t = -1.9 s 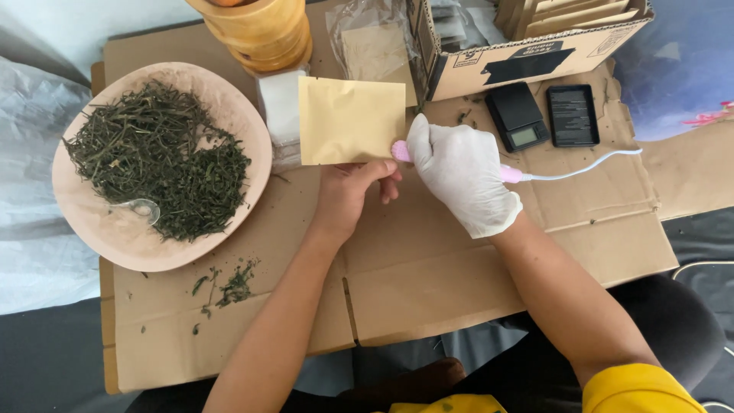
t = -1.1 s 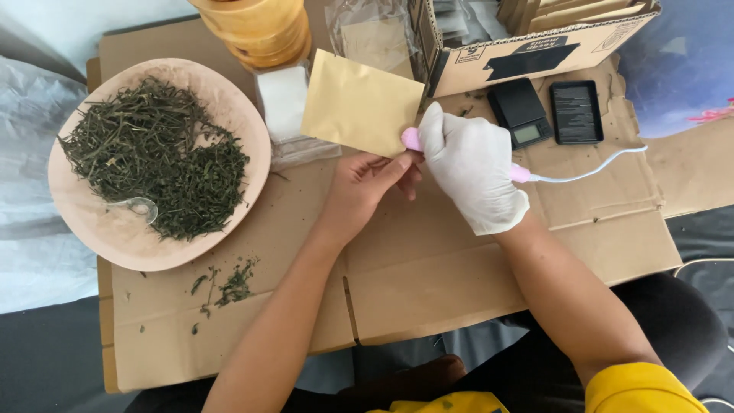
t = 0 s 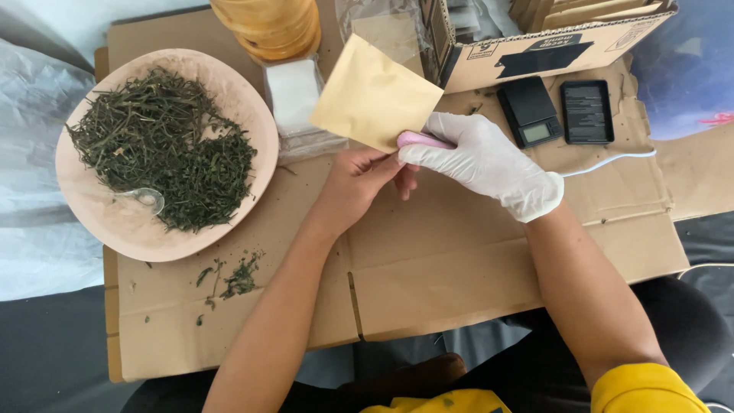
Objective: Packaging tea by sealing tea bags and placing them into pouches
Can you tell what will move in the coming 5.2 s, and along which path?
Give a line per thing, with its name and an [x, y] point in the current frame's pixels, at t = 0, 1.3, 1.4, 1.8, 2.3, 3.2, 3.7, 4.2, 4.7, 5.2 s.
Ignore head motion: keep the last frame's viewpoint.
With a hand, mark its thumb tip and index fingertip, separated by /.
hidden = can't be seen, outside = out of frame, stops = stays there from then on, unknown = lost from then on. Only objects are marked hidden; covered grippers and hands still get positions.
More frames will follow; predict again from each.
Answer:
tan kraft paper pouch: [375, 95] [378, 103] [376, 100] [361, 101] [370, 99] [370, 103] [362, 104] [368, 109] [370, 105] [378, 77]
pink corded mini heat sealer: [450, 150] [482, 133] [481, 132] [442, 148] [449, 144] [470, 128] [458, 149] [467, 146] [472, 135] [478, 127]
left hand: [405, 154]/[417, 169] [410, 167]/[417, 186] [408, 166]/[417, 184] [401, 156]/[413, 171] [403, 158]/[415, 176] [408, 163]/[420, 182] [404, 157]/[419, 176] [408, 162]/[419, 184] [408, 162]/[419, 183] [395, 145]/[395, 138]
right hand: [385, 160]/[396, 135] [436, 102]/[441, 116] [432, 102]/[437, 113] [385, 148]/[399, 139] [401, 151]/[417, 134] [431, 91]/[428, 112] [400, 130]/[405, 152] [418, 116]/[422, 139] [431, 95]/[437, 125] [438, 86]/[437, 114]

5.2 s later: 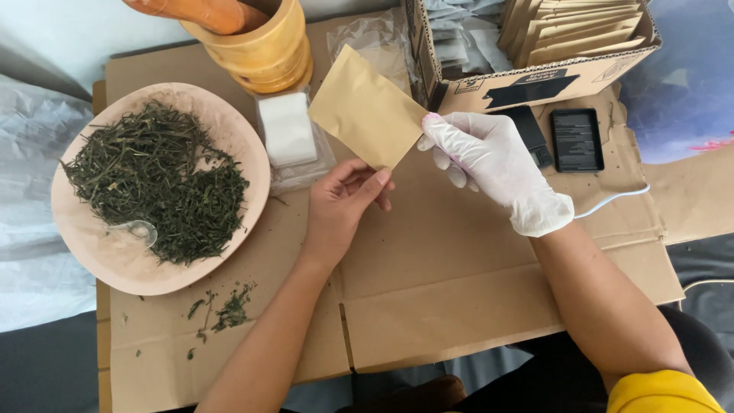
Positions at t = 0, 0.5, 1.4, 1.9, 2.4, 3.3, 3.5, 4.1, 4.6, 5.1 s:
tan kraft paper pouch: [367, 109] [363, 117] [370, 124] [374, 123] [361, 117] [376, 124] [375, 126] [373, 211] [365, 215] [374, 216]
pink corded mini heat sealer: [466, 159] [435, 178] [469, 157] [476, 145] [455, 170] [464, 163] [463, 165] [438, 195] [432, 202] [432, 205]
left hand: [385, 175]/[386, 167] [388, 176]/[389, 174] [396, 185]/[393, 192] [396, 187]/[393, 194] [391, 177]/[390, 180] [400, 182]/[401, 187] [403, 182]/[401, 188] [395, 180]/[393, 181] [390, 192]/[387, 189] [391, 177]/[382, 182]
right hand: [426, 120]/[426, 145] [380, 173]/[397, 172] [429, 117]/[428, 139] [444, 99]/[439, 129] [411, 146]/[411, 154] [414, 134]/[423, 157] [416, 134]/[424, 157] [387, 211]/[393, 186] [388, 221]/[394, 199] [387, 216]/[394, 205]

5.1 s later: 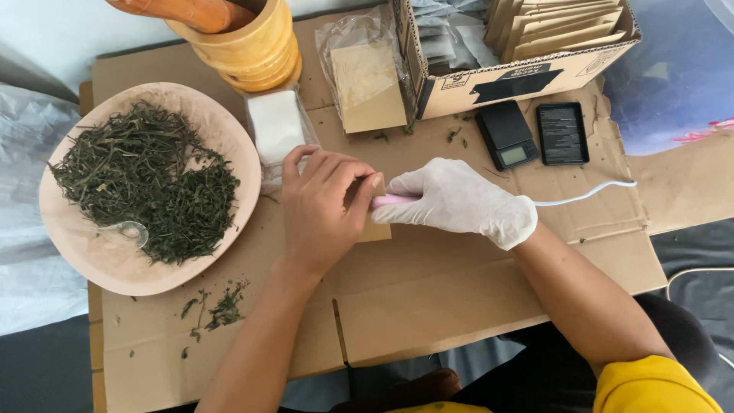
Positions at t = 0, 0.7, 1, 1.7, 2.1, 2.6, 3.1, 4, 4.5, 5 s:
tan kraft paper pouch: [365, 213] [337, 187] [356, 201] [323, 181] [347, 194] [359, 191] [382, 213] [368, 196] [342, 184] [351, 196]
pink corded mini heat sealer: [422, 201] [434, 200] [434, 176] [428, 225] [443, 164] [420, 170] [423, 176] [426, 174] [429, 168] [419, 189]
left hand: [381, 175]/[371, 179] [322, 146]/[323, 149] [360, 161]/[357, 164] [305, 142]/[308, 144] [340, 152]/[340, 154] [332, 153]/[337, 155] [362, 168]/[365, 172] [340, 153]/[343, 161] [304, 148]/[310, 148] [342, 152]/[340, 153]
right hand: [378, 213]/[385, 202] [382, 225]/[393, 210] [381, 186]/[389, 166] [377, 257]/[387, 244] [403, 140]/[402, 154] [370, 180]/[383, 139] [378, 186]/[387, 157] [384, 178]/[394, 160] [379, 173]/[391, 154] [369, 193]/[377, 163]

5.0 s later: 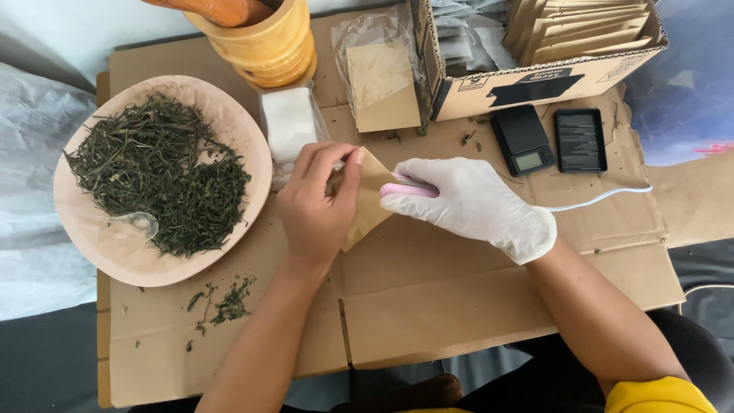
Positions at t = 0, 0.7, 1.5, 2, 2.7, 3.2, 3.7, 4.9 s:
tan kraft paper pouch: [365, 197] [381, 210] [365, 139] [370, 136] [346, 133] [356, 139] [362, 125] [368, 130]
pink corded mini heat sealer: [434, 193] [434, 189] [460, 165] [466, 160] [455, 157] [439, 181] [446, 180] [466, 159]
left hand: [357, 152]/[356, 153] [380, 179]/[381, 166] [407, 179]/[412, 193] [410, 183]/[417, 192] [390, 175]/[406, 171] [396, 181]/[402, 192] [398, 180]/[401, 199] [400, 187]/[406, 196]
right hand: [383, 195]/[391, 165] [387, 195]/[392, 177] [416, 134]/[417, 132] [431, 122]/[427, 139] [421, 146]/[412, 119] [383, 182]/[389, 151] [389, 170]/[398, 170] [433, 119]/[430, 128]

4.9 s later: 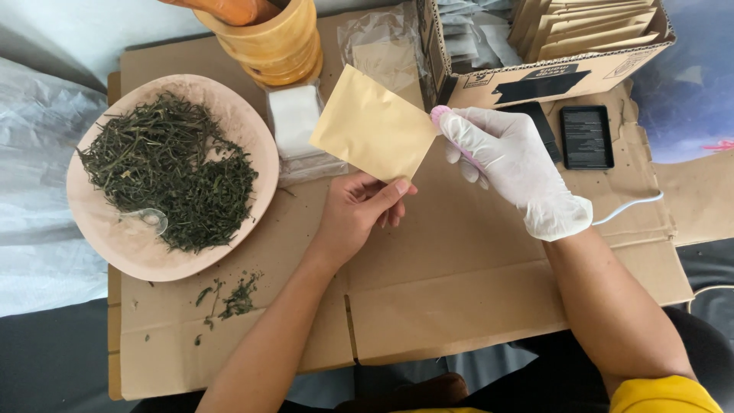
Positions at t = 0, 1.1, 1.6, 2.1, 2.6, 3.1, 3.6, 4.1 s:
tan kraft paper pouch: [374, 126] [373, 150] [386, 211] [378, 223] [378, 202] [367, 185] [387, 175] [392, 192]
pink corded mini heat sealer: [471, 155] [464, 167] [448, 193] [442, 204] [442, 209] [454, 182] [466, 163] [457, 167]
left hand: [406, 183]/[411, 193] [426, 209]/[424, 223] [397, 178]/[396, 176] [396, 190]/[394, 189] [386, 163]/[379, 168] [342, 140]/[344, 141] [351, 134]/[379, 139] [398, 169]/[391, 170]
right hand: [439, 115]/[436, 124] [415, 141]/[425, 170] [400, 197]/[399, 193] [395, 217]/[394, 200] [396, 215]/[398, 204] [401, 188]/[409, 171] [425, 138]/[422, 141] [412, 159]/[411, 148]

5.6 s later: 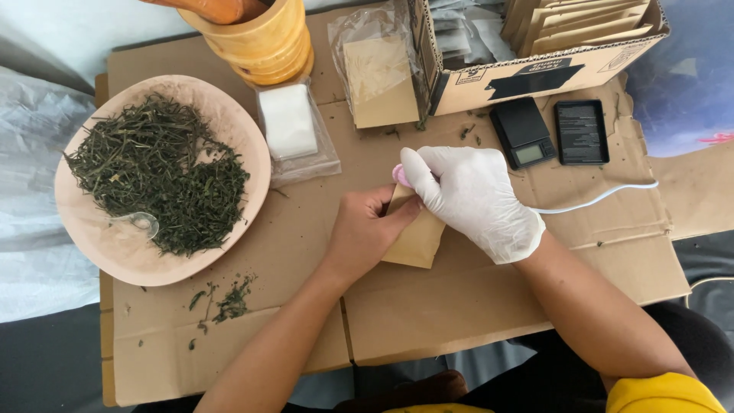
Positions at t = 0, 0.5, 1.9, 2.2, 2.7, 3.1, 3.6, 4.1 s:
tan kraft paper pouch: [413, 225] [414, 230] [407, 222] [377, 196] [418, 231] stops
pink corded mini heat sealer: [451, 192] [451, 193] [477, 176] [512, 149] [459, 178] [457, 185] [458, 193] [467, 186]
left hand: [418, 201]/[415, 219] [419, 205]/[413, 223] [405, 197]/[401, 228] [362, 156]/[364, 175] [420, 209]/[410, 238] [421, 208]/[404, 241] [422, 210]/[404, 245] [416, 204]/[397, 241]
right hand: [394, 156]/[431, 189] [389, 160]/[427, 193] [418, 151]/[449, 184] [471, 107]/[481, 142] [430, 145]/[417, 158] [406, 164]/[414, 180] [398, 170]/[428, 197] [414, 152]/[447, 200]

